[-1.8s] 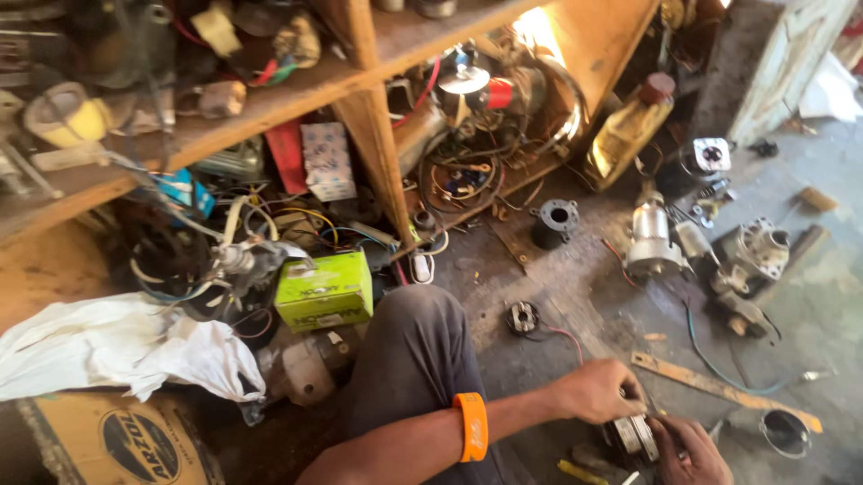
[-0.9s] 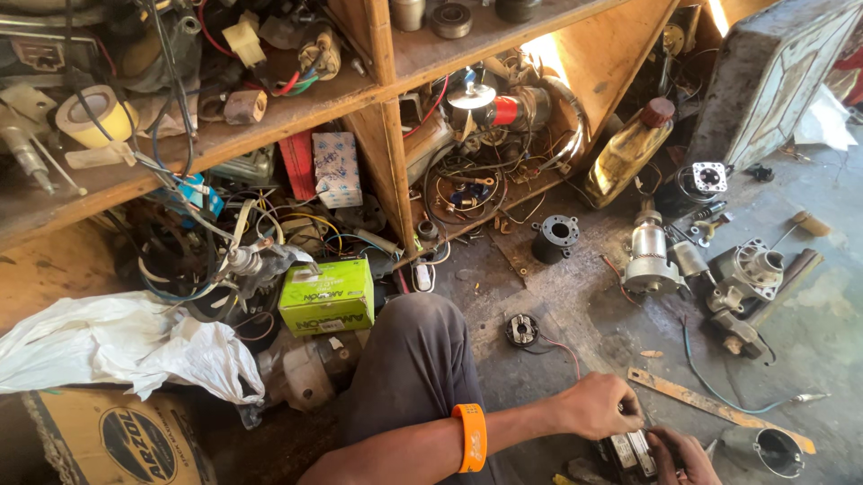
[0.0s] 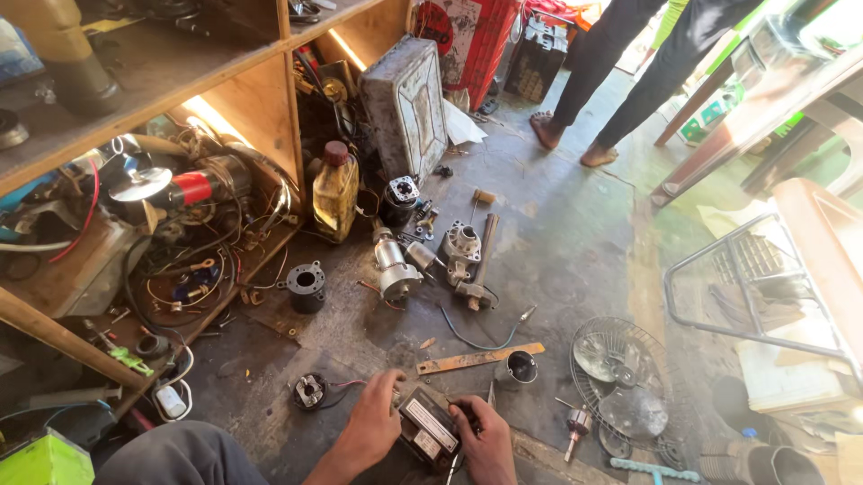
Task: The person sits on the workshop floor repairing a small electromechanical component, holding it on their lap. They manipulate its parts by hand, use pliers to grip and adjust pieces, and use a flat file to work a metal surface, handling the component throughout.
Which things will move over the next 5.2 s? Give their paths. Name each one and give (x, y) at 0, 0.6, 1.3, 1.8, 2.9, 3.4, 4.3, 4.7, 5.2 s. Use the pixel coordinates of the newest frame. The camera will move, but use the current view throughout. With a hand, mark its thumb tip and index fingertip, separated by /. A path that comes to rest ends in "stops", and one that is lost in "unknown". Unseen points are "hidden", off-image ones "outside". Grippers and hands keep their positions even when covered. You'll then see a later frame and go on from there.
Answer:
small metal bulb-like component: hidden hidden hidden (400, 422) (403, 430) (404, 431) (406, 434) stops
left hand: (392, 408)/(401, 374) (405, 409)/(405, 395) (401, 422)/(404, 406) (396, 423)/(398, 412) (402, 433)/(401, 407) (403, 435)/(401, 412) (409, 436)/(403, 417) (408, 437)/(405, 425) (408, 438)/(397, 423)
right hand: (452, 408)/(453, 406) (461, 412)/(465, 398) (458, 417)/(460, 407) (443, 429)/(442, 418) (436, 440)/(435, 428) (429, 443)/(430, 431) (430, 446)/(430, 434) stops

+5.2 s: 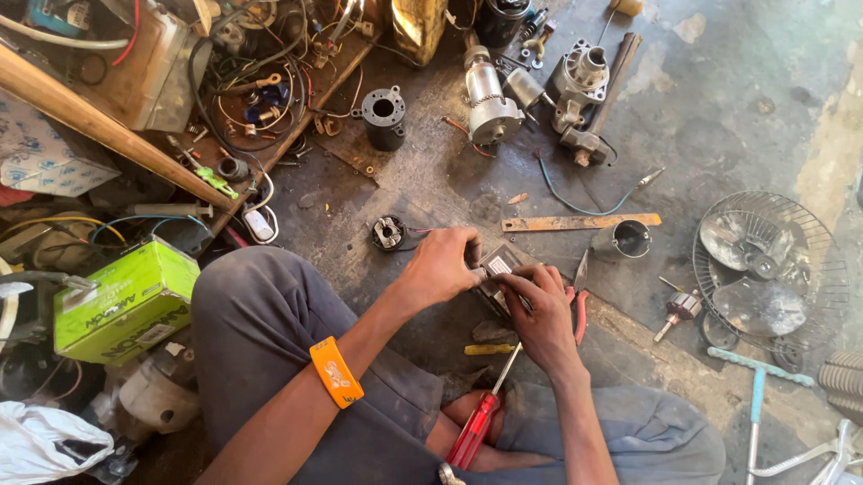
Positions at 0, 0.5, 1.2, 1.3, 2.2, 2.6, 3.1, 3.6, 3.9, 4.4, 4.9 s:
small metal bulb-like component: (480, 273) (480, 275) (478, 278) (479, 279) (478, 282) (475, 280) (480, 285) (476, 286) (478, 286) (471, 286) (471, 290)
left hand: (480, 274)/(470, 258) (480, 275)/(471, 260) (479, 277)/(470, 262) (478, 279)/(469, 262) (477, 282)/(469, 267) (477, 281)/(467, 265) (481, 284)/(472, 271) (478, 286)/(469, 272) (479, 287)/(469, 271) (473, 287)/(462, 272) (472, 293)/(462, 275)
right hand: (503, 288)/(498, 275) (503, 288)/(498, 277) (503, 292)/(497, 279) (502, 292)/(496, 280) (500, 298)/(494, 282) (499, 300)/(491, 281) (503, 294)/(500, 281) (523, 285)/(565, 260) (666, 294)/(672, 305) (675, 305)/(665, 298) (661, 301)/(652, 304)

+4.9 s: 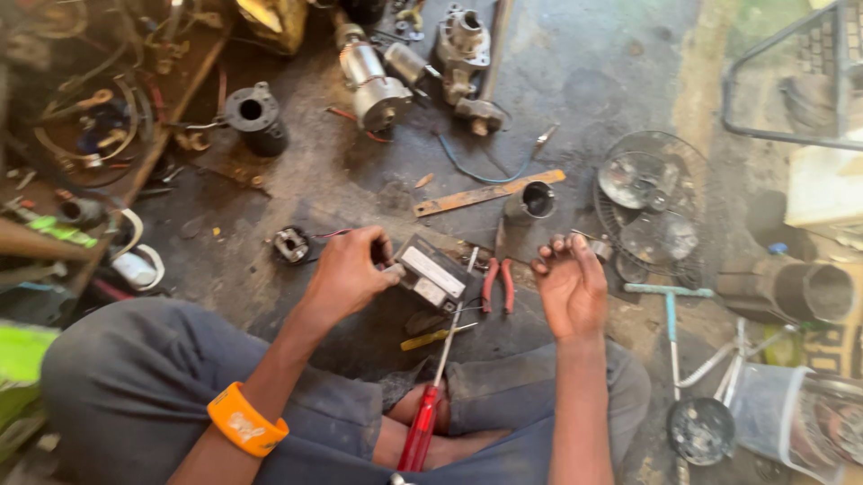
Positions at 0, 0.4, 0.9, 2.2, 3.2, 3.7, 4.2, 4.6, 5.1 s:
right hand: (581, 244)/(574, 249) (488, 248)/(481, 245) (458, 254)/(449, 246) (419, 271)/(418, 261) (419, 277)/(421, 267) (419, 281)/(420, 270) stops

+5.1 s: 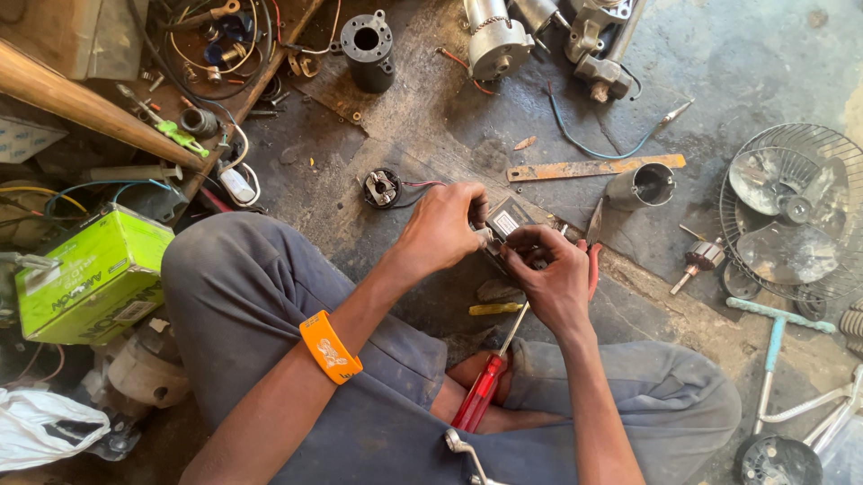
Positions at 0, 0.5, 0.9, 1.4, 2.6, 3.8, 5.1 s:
small metal bulb-like component: (484, 236) (483, 237) (483, 238) (483, 238) (481, 241) (526, 245) (555, 273)
red-handled needle-nose pliers: (592, 248) (592, 248) (592, 248) (592, 248) (592, 248) (599, 268) (602, 307)
left hand: (485, 236)/(476, 218) (483, 236)/(475, 220) (483, 239)/(474, 221) (483, 240)/(473, 222) (483, 237)/(474, 223) (524, 249)/(521, 231) (540, 272)/(558, 260)
right hand: (506, 252)/(513, 240) (507, 254)/(512, 244) (508, 252)/(516, 240) (503, 255)/(512, 247) (501, 254)/(510, 247) (596, 255)/(608, 279) (612, 345)/(620, 283)

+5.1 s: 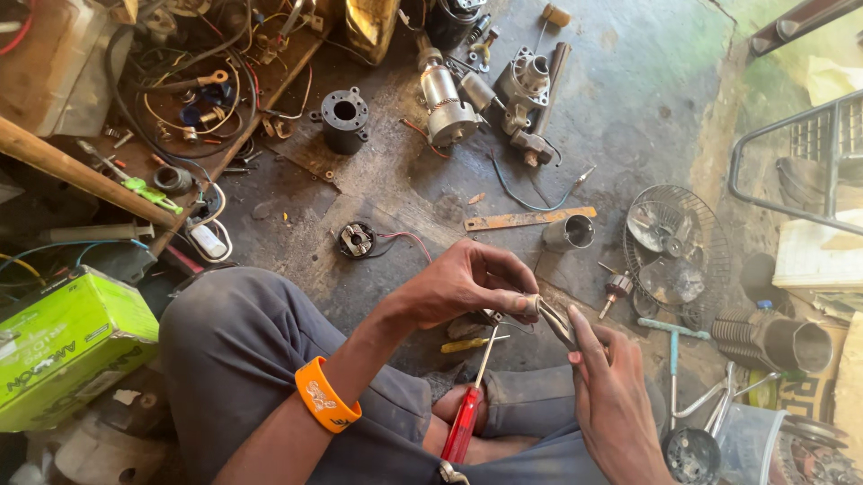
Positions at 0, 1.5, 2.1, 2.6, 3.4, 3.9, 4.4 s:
small metal bulb-like component: (533, 304) (526, 293) (528, 293) (523, 292) (521, 290) (517, 283) (523, 293)
red-handled needle-nose pliers: (565, 330) (553, 324) (568, 322) (556, 326) (552, 332) (548, 338) (550, 328)
left hand: (523, 304)/(533, 294) (514, 300)/(522, 281) (517, 296)/(526, 278) (514, 292)/(522, 278) (513, 298)/(518, 278) (510, 289)/(515, 272) (511, 297)/(516, 282)
right hand: (573, 362)/(576, 309) (562, 373)/(562, 309) (566, 364)/(573, 302) (566, 369)/(564, 308) (547, 377)/(560, 303) (537, 373)/(555, 302) (553, 376)/(557, 316)

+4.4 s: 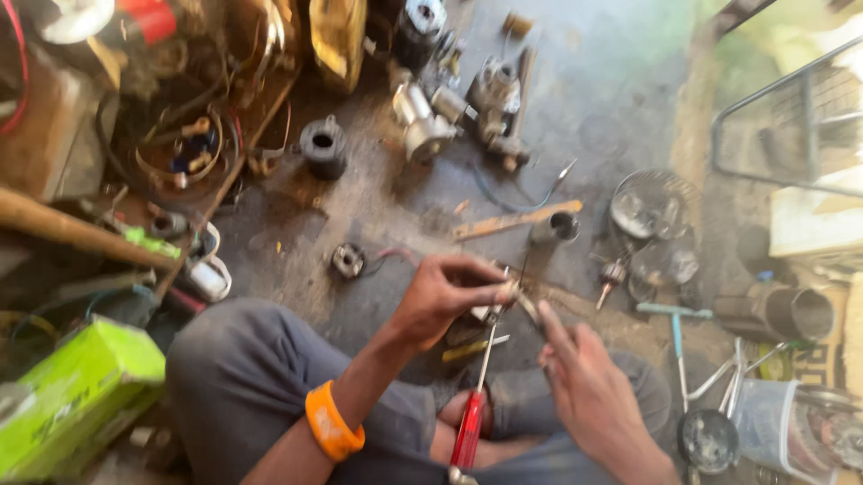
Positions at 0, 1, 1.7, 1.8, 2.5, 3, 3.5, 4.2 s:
small metal bulb-like component: (510, 291) (501, 282) (496, 272) (485, 263) (484, 276) (469, 275) (463, 268) (479, 270)
red-handled needle-nose pliers: (539, 321) (520, 309) (515, 300) (516, 302) (509, 298) (502, 306) (485, 305) (520, 293)
left hand: (498, 296)/(503, 281) (501, 284)/(503, 274) (488, 278)/(492, 267) (482, 263)/(488, 253) (476, 277)/(486, 269) (467, 279)/(470, 270) (463, 269)/(465, 261) (469, 272)/(475, 260)
right hand: (550, 368)/(547, 309) (528, 353)/(532, 294) (525, 348)/(528, 291) (516, 336)/(522, 288) (518, 323)/(513, 281) (507, 331)/(499, 288) (481, 330)/(489, 282) (519, 316)/(524, 278)

